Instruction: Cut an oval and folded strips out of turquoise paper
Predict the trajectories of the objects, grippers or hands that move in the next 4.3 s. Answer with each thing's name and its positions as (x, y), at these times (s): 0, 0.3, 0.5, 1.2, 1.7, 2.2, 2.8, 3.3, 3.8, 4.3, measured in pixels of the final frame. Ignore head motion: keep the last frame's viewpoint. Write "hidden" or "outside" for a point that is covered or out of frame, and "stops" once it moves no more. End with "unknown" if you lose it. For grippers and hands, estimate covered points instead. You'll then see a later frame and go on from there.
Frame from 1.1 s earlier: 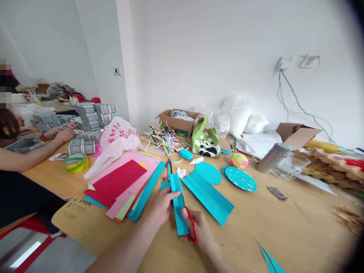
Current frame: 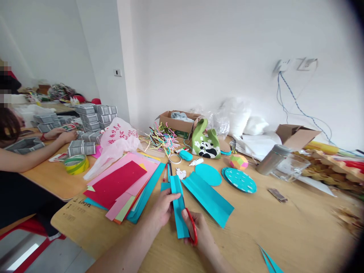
narrow folded turquoise paper strip: (179, 206) (179, 206) (179, 206) (179, 209) (181, 210) (178, 215) (179, 216) (181, 219) (178, 222) (179, 223)

